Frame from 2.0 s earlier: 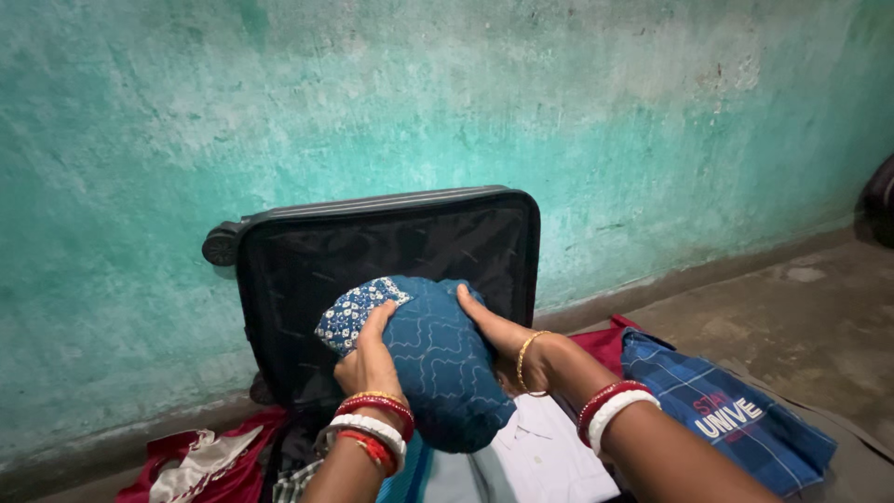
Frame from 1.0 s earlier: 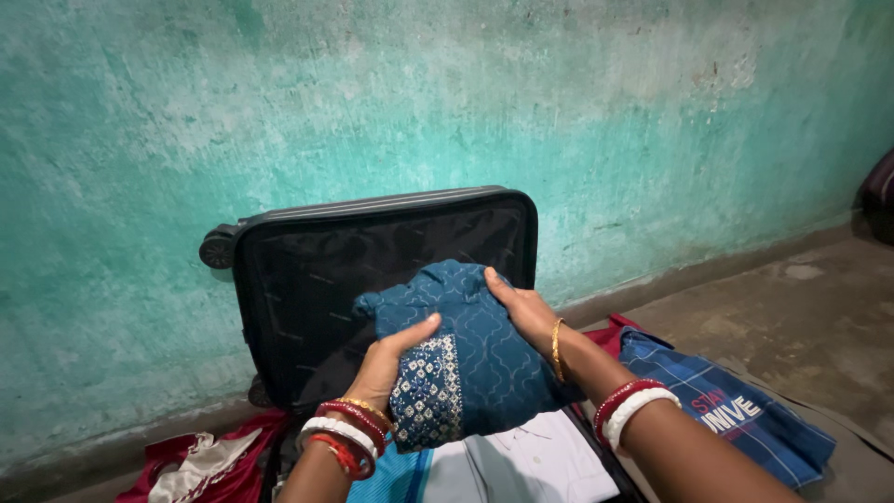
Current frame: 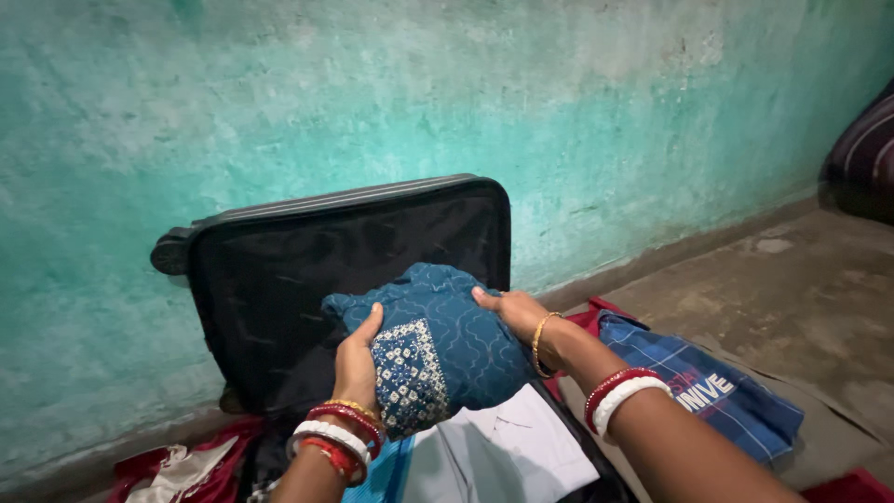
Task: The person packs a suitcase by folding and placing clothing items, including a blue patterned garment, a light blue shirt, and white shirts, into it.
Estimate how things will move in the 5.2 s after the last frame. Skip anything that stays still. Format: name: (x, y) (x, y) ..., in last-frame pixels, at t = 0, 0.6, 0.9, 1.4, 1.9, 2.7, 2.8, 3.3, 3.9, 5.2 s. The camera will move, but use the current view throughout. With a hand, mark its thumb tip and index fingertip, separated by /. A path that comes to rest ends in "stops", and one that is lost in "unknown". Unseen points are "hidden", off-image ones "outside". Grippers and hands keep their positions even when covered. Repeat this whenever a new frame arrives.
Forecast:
dark blue patterned garment: (436, 345) (520, 329) (563, 328) (634, 349) (655, 379) (645, 378) (645, 377) (645, 379) (643, 377) (685, 373)
left hand: (376, 304)/(405, 323) (501, 329)/(502, 318) (579, 339)/(560, 310) (661, 376)/(626, 329) (680, 390)/(648, 353) (663, 389)/(604, 341) (663, 390)/(606, 337) (670, 406)/(652, 365) (651, 393)/(629, 348) (453, 425)/(440, 401)
right hand: (473, 289)/(476, 312) (567, 268)/(569, 289) (621, 270)/(621, 287) (701, 285)/(696, 302) (732, 324)/(736, 335) (713, 331)/(725, 319) (693, 341)/(717, 316) (677, 373)/(677, 342) (666, 345)/(672, 321) (465, 383)/(466, 364)

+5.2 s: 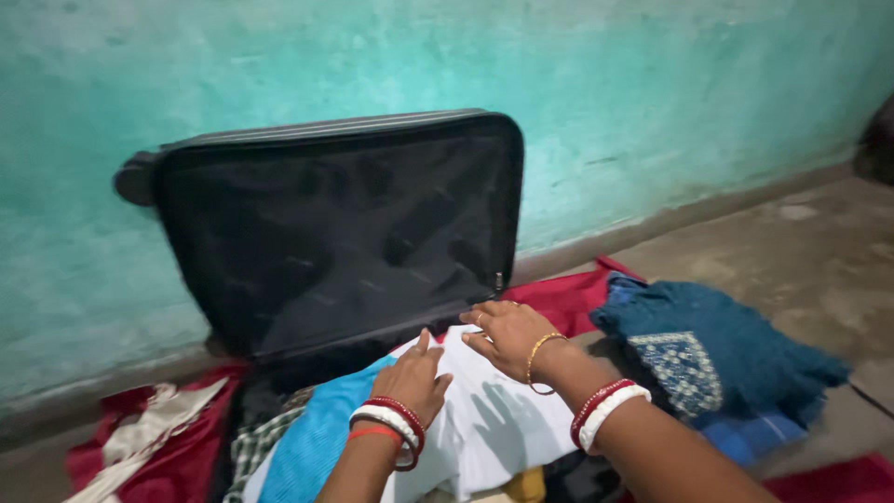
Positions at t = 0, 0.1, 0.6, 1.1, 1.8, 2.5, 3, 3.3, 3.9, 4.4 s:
light blue striped shirt: (319, 433) (319, 433) (342, 450) (333, 438) (345, 445) (376, 345) (392, 353) (456, 384) (393, 343) (426, 313)
left hand: (449, 379)/(437, 354) (421, 399)/(415, 375) (332, 477)/(334, 463) outside/(325, 471) (306, 390)/(288, 373) (258, 372)/(252, 372) (146, 286)/(158, 309) (351, 307)/(317, 298) (327, 242)/(320, 250) (320, 241)/(316, 252)
right hand: (466, 338)/(467, 318) (446, 350)/(445, 328) (392, 430)/(369, 428) (375, 486)/(354, 454) (309, 355)/(316, 348) (443, 233)/(449, 227) (503, 218)/(506, 220) (449, 240)/(452, 233) (451, 326)/(466, 304) (475, 160)/(474, 184)

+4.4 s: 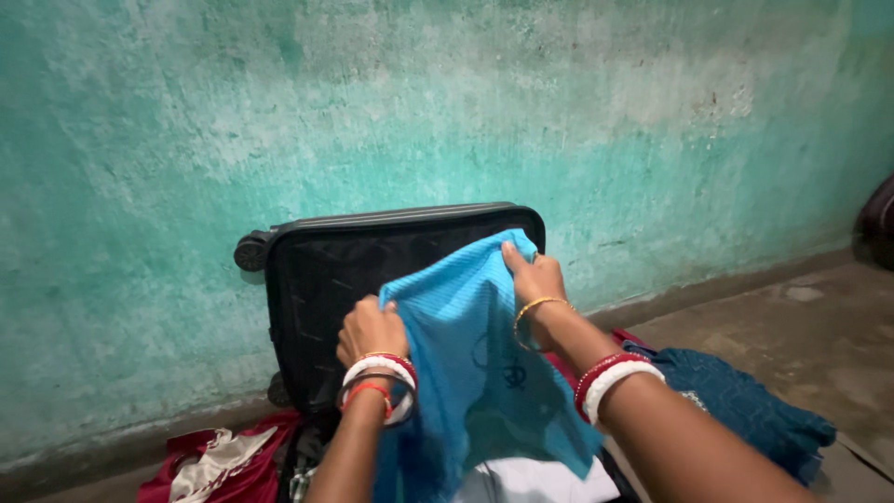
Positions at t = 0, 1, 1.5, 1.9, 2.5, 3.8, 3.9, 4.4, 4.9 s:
light blue striped shirt: (468, 363) (454, 414) (452, 421) (454, 419) (459, 397) (468, 403) (464, 403) (466, 405) (468, 419)
left hand: (390, 303)/(384, 312) (438, 325)/(440, 329) (420, 311)/(427, 336) (438, 323)/(435, 350) (400, 313)/(402, 327) (357, 363)/(350, 373) (351, 366)/(343, 378) (377, 321)/(392, 361) (454, 319)/(443, 346)
right hand: (506, 246)/(504, 263) (470, 276)/(447, 298) (431, 353)/(434, 332) (451, 338)/(450, 328) (518, 304)/(515, 310) (541, 293)/(534, 290) (537, 301)/(531, 296) (490, 318)/(484, 328) (469, 324)/(462, 344)

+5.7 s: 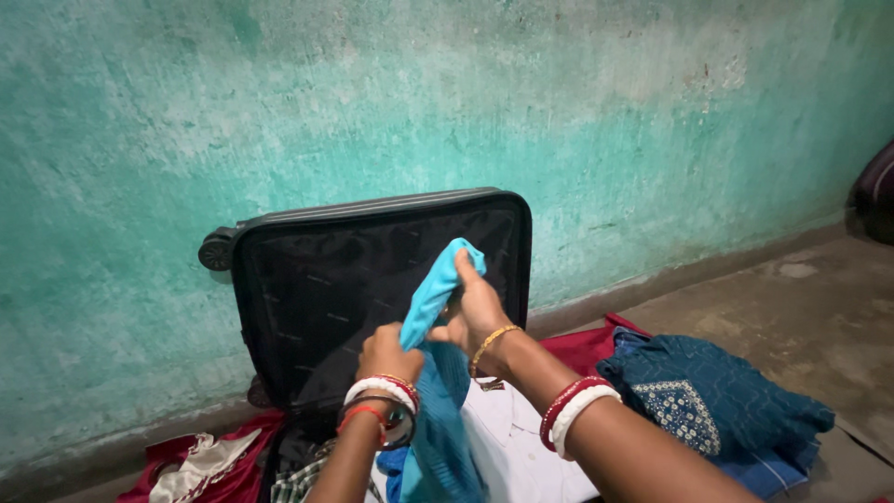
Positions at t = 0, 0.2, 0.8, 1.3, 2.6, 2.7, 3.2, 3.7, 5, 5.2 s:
light blue striped shirt: (436, 398) (427, 378) (418, 368) (411, 378) (439, 404) (440, 409) (447, 408) (443, 409) (447, 347) (447, 347)
left hand: (412, 351)/(411, 329) (379, 359)/(373, 348) (293, 376)/(290, 374) (248, 373)/(244, 380) (414, 312)/(422, 322) (423, 325)/(425, 339) (442, 338)/(450, 333) (427, 323)/(431, 337) (415, 374)/(390, 317) (418, 353)/(422, 320)
right hand: (462, 249)/(429, 271) (487, 245)/(459, 259) (532, 240)/(501, 265) (529, 264)/(533, 286) (444, 317)/(454, 311) (451, 314)/(457, 308) (441, 313)/(452, 312) (433, 335)/(451, 309) (464, 228)/(423, 268) (463, 229)/(425, 269)

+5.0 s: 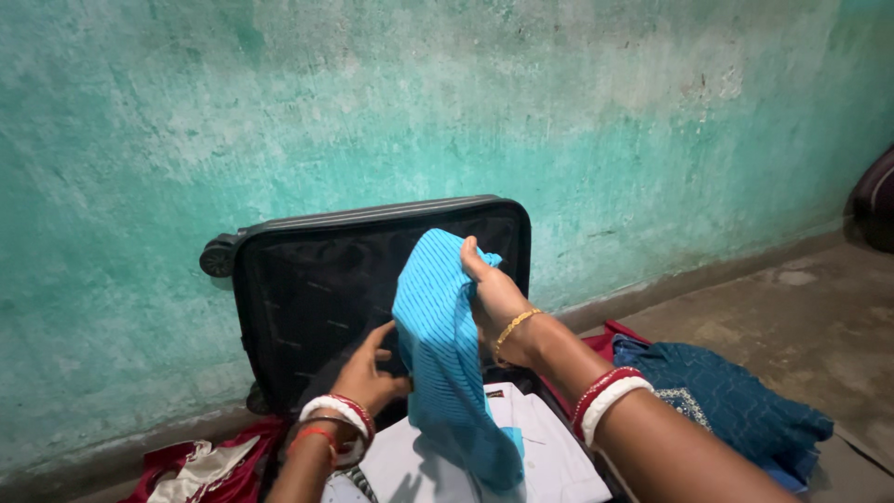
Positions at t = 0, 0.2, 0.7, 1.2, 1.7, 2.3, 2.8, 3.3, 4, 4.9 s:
light blue striped shirt: (447, 356) (447, 357) (441, 386) (421, 385) (437, 383) (443, 367) (429, 413) (411, 391) (436, 415) (422, 403)
left hand: (415, 384)/(390, 327) (418, 362)/(422, 330) (385, 311)/(394, 334) (361, 305)/(364, 318) (386, 433)/(370, 441) (403, 401)/(394, 418) (349, 383)/(344, 371) (293, 380)/(237, 329) (340, 361)/(309, 321) (292, 417)/(287, 419)
right hand: (464, 239)/(424, 278) (463, 240)/(425, 279) (428, 338)/(445, 354) (444, 330)/(444, 353) (457, 275)/(436, 290) (470, 248)/(438, 262) (479, 271)/(466, 292) (486, 256)/(495, 261) (488, 290)/(487, 306) (530, 268)/(520, 293)

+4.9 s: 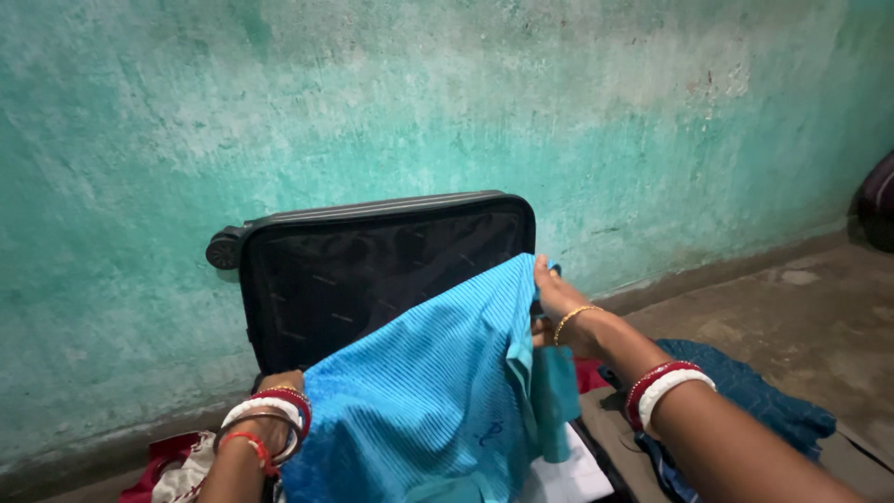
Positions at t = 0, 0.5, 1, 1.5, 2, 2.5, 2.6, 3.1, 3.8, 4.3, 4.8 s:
light blue striped shirt: (426, 394) (434, 399) (451, 411) (443, 406) (460, 427) (457, 423) (457, 423) (452, 425) (430, 404) (437, 403) (423, 366)
left hand: (297, 406)/(292, 408) (308, 351)/(293, 342) (322, 462)/(292, 438) (300, 366)/(278, 351) (328, 396)/(325, 426) (301, 428)/(290, 438) (298, 442)/(285, 445) (291, 416)/(278, 402) (275, 355)/(259, 334) (306, 342)/(260, 302) (225, 351)/(203, 316)
right hand: (536, 262)/(525, 287) (553, 292)/(549, 295) (553, 281)/(550, 278) (570, 286)/(565, 292) (558, 292)/(554, 295) (566, 290)/(570, 293) (567, 286)/(576, 284) (562, 285)/(560, 289) (572, 274)/(567, 275) (548, 264)/(545, 263) (591, 255)/(587, 253)

